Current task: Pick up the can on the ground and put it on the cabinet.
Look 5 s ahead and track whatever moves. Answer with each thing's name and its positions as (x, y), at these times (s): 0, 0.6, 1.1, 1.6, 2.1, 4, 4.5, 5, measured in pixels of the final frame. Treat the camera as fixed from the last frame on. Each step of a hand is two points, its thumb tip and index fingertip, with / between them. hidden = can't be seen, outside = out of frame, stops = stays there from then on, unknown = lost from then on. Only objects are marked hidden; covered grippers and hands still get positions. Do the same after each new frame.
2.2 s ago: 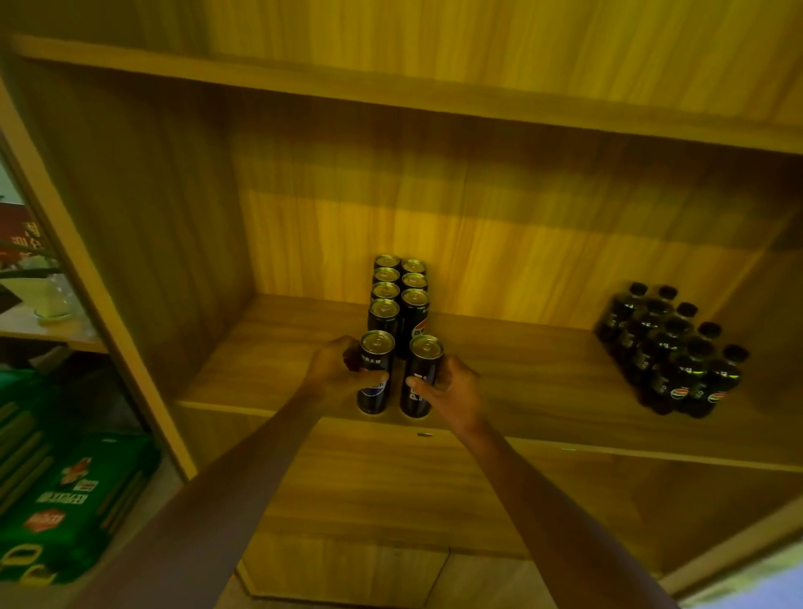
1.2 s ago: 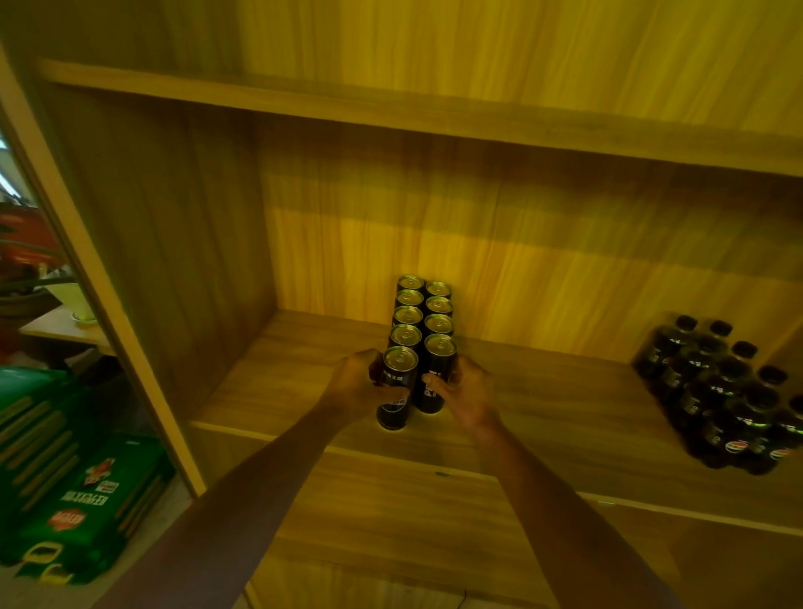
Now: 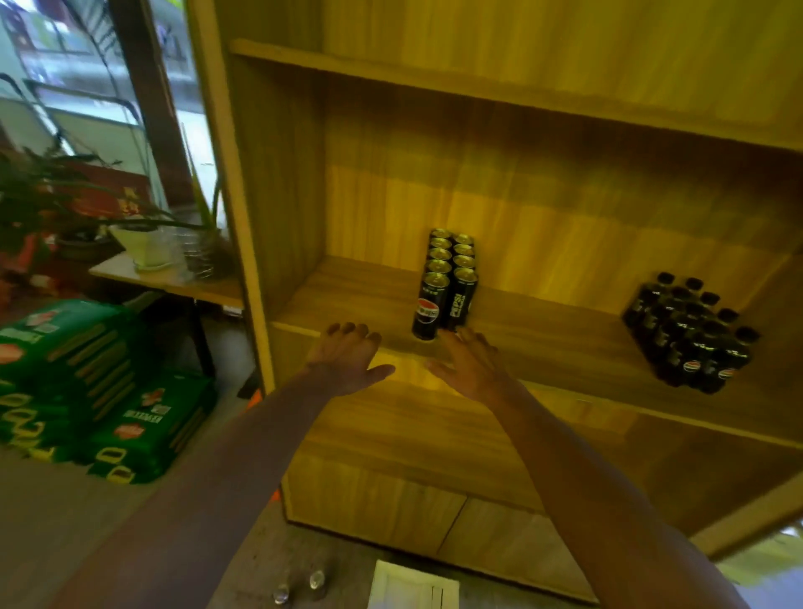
black Pepsi can: (282, 595) (282, 595) (282, 595) (282, 595) (281, 600) hidden hidden (435, 316)
black Pepsi can: (317, 583) (317, 583) (317, 583) (317, 583) (314, 587) (462, 317) (466, 319) (464, 311)
left hand: (391, 367)/(373, 340) (133, 441)/(93, 432) (257, 545)/(232, 537) (283, 606)/(265, 597) (290, 608)/(270, 595) unknown
right hand: (427, 362)/(442, 330) (174, 423)/(185, 380) (279, 535)/(285, 501) (306, 594)/(312, 560) (312, 606)/(317, 566) (448, 316)/(460, 289) (455, 317)/(461, 298) (450, 307)/(469, 291)

